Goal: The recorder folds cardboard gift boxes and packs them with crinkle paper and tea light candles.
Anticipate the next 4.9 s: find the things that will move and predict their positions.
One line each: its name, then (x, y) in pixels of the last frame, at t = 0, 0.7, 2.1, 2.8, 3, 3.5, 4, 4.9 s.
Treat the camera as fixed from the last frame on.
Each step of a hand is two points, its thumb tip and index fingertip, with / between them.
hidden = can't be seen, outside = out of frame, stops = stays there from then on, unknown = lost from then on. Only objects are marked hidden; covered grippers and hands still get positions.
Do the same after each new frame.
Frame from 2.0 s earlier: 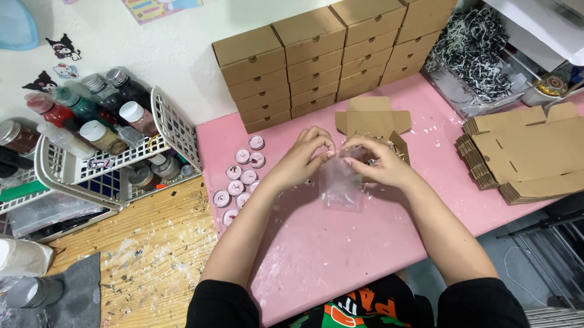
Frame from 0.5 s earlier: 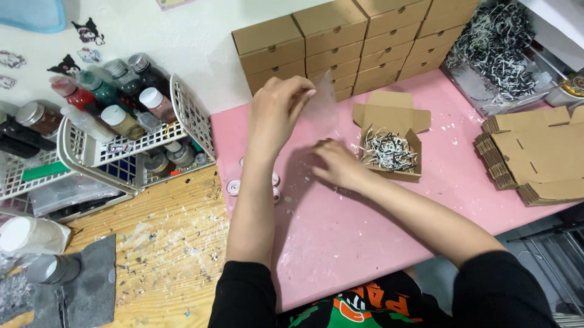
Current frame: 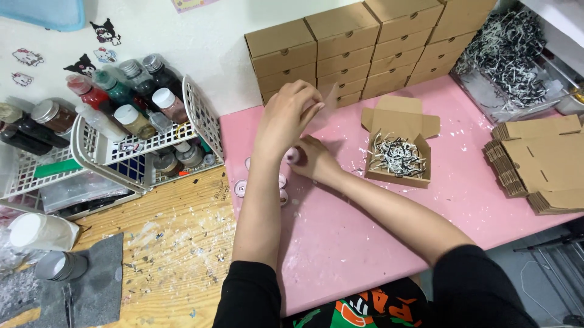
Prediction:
brown cardboard gift box: (399, 150) (399, 150) (399, 150) (399, 150) (399, 150) (411, 149) (411, 143) (398, 142)
small clear plastic bag: (324, 102) (362, 153) (404, 131) (396, 154) (390, 153) (399, 156) (399, 155) hidden
pink tea light candle: (292, 155) (376, 130) (411, 130) (405, 156) (404, 156) (402, 157) (400, 156) hidden
left hand: (322, 106)/(316, 102) (364, 151)/(364, 145) (374, 130)/(367, 123) (366, 146)/(363, 134) (366, 157)/(367, 151) (391, 184)/(376, 132) (389, 181)/(369, 128) (382, 163)/(360, 120)
right hand: (291, 163)/(292, 139) (387, 140)/(364, 117) (438, 123)/(440, 116) (415, 157)/(423, 139) (398, 167)/(397, 151) (429, 140)/(435, 130) (429, 135)/(437, 125) (410, 144)/(415, 122)

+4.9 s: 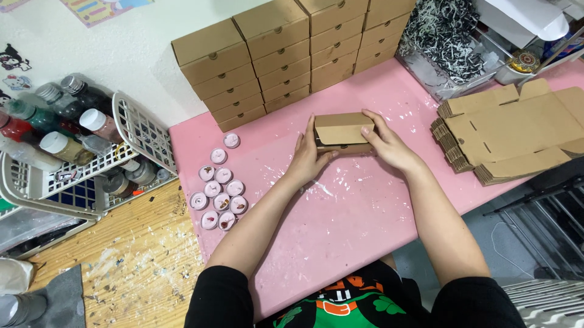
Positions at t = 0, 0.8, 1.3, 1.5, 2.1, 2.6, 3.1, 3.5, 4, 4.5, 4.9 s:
brown cardboard gift box: (344, 133) (341, 133) (344, 121) (339, 117) (358, 117) (383, 71) (384, 63) (389, 71) stops
brown cardboard gift box: (516, 128) (516, 128) (516, 128) (516, 128) (516, 128) (516, 128) (516, 128) (516, 128) (520, 127) (470, 83) (326, 132)
left hand: (339, 154)/(311, 115) (323, 134)/(321, 127) (327, 134)/(323, 120) (321, 129)/(317, 116) (339, 157)/(340, 128) (369, 116)/(366, 83) (373, 99)/(370, 72) (415, 129)/(417, 108) (432, 153)/(441, 124) (418, 155)/(421, 148) (295, 130)/(305, 122)
right hand: (361, 132)/(364, 110) (359, 137)/(352, 122) (373, 117)/(375, 108) (369, 117)/(367, 109) (377, 119)/(375, 109) (383, 98)/(392, 71) (386, 94)/(397, 57) (446, 115)/(463, 106) (447, 125)/(450, 128) (460, 120)/(461, 121) (336, 187)/(334, 180)

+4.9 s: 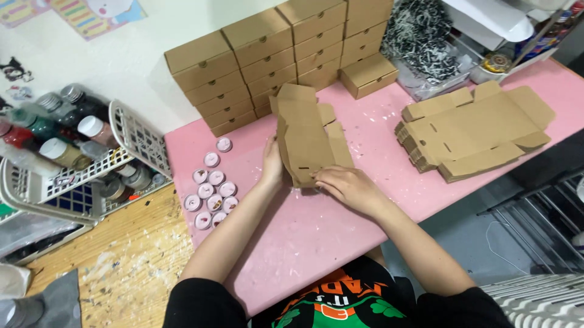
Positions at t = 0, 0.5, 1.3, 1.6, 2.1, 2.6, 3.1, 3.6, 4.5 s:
brown cardboard gift box: (308, 137) (317, 153) (324, 160) stops
clump of black and white crinkle paper: hidden hidden hidden hidden hidden hidden hidden (428, 50) (345, 80)
left hand: (281, 137)/(291, 129) (288, 197)/(277, 140) (308, 216)/(304, 150) (313, 207)/(308, 152) (311, 185)/(308, 171) (312, 188)/(305, 180) (364, 134)/(366, 109) (427, 79)/(424, 30) (334, 82)/(350, 60)
right hand: (320, 187)/(319, 181) (364, 183)/(349, 134) (346, 181)/(345, 140) (348, 175)/(346, 143) (345, 182)/(337, 169) (342, 185)/(344, 180) (425, 82)/(443, 41) (441, 48)/(444, 42) (414, 66)/(416, 39)

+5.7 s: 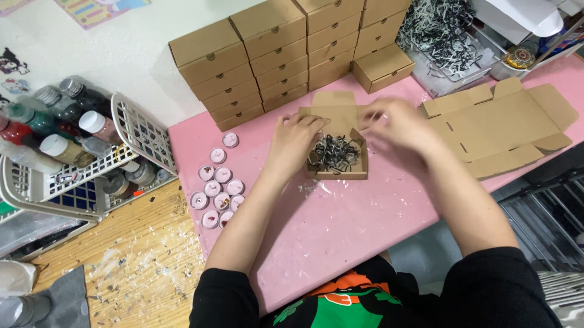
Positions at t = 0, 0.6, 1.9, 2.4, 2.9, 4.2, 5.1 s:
small clear plastic bag: hidden hidden (437, 70) (348, 123) (315, 124) (303, 165) (274, 114)
left hand: (321, 137)/(327, 123) (331, 162)/(333, 156) (337, 161)/(339, 131) (346, 142)/(344, 116) (313, 110)/(311, 108) (319, 147)/(319, 137) (264, 121)/(256, 119)
right hand: (367, 125)/(362, 115) (416, 72)/(420, 48) (440, 62)/(457, 45) (361, 110)/(366, 94) (329, 145)/(327, 147) (330, 152)/(330, 143) (344, 155)/(341, 143)

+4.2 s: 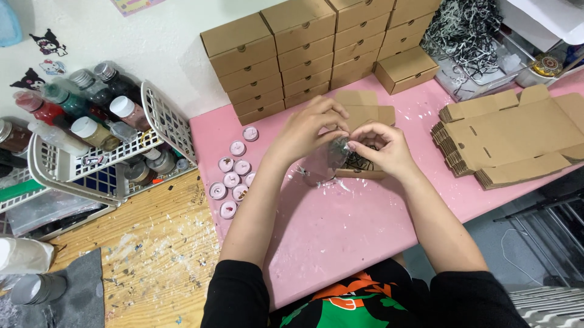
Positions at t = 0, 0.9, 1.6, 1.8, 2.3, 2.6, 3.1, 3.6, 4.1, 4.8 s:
small clear plastic bag: (326, 157) (303, 106) (289, 99) (287, 96) (286, 100) (283, 100) (279, 90) (284, 99) (329, 133) (335, 143)
pink tea light candle: (250, 134) (250, 134) (250, 134) (250, 134) hidden hidden hidden (279, 160) (330, 113) (334, 135)
clump of black and white crinkle paper: (358, 159) (355, 150) (358, 146) (358, 146) (358, 146) (358, 148) (365, 151) stops
left hand: (344, 140)/(344, 129) (292, 111)/(285, 109) (277, 108)/(270, 105) (272, 105)/(266, 101) (272, 105)/(265, 102) (270, 107)/(263, 105) (270, 95)/(262, 91) (276, 105)/(270, 100) (323, 143)/(322, 135) (335, 128)/(332, 121)
right hand: (353, 147)/(353, 138) (366, 150)/(364, 138) (375, 140)/(373, 127) (391, 142)/(393, 126) (396, 146)/(398, 144) (372, 147)/(369, 141) (273, 149)/(271, 118) (283, 172)/(275, 149) (343, 124)/(324, 104) (359, 123)/(336, 94)

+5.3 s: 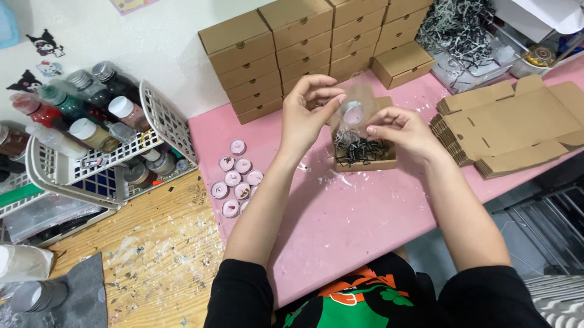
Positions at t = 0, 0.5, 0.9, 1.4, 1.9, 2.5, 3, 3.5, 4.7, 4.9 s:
brown cardboard gift box: (364, 144) (364, 144) (364, 144) (358, 136) (357, 139) (357, 144) (354, 138) (350, 140) (356, 100) (359, 86)
small clear plastic bag: (353, 108) (368, 122) (362, 147) (357, 146) (356, 150) (353, 149) (351, 143) hidden hidden hidden
pink tea light candle: (352, 113) (368, 126) (361, 149) (358, 148) (356, 152) (352, 151) (349, 144) hidden hidden hidden
clump of black and white crinkle paper: (360, 148) (360, 148) (360, 148) (360, 148) (360, 148) (353, 148) (348, 142) hidden hidden hidden
left hand: (341, 98)/(334, 85) (338, 127)/(336, 122) (339, 155)/(329, 153) (349, 161)/(327, 118) (347, 178)/(329, 126) (349, 175)/(321, 122) (348, 166)/(317, 121) (341, 151)/(323, 121) (345, 122)/(350, 105) (349, 106)/(353, 89)
right hand: (372, 130)/(370, 126) (402, 116)/(400, 117) (387, 143)/(391, 140) (377, 142)/(386, 122) (384, 131)/(382, 130) (383, 129)/(388, 119) (362, 151)/(377, 113) (364, 149)/(364, 125) (384, 119)/(377, 102) (407, 99)/(405, 77)

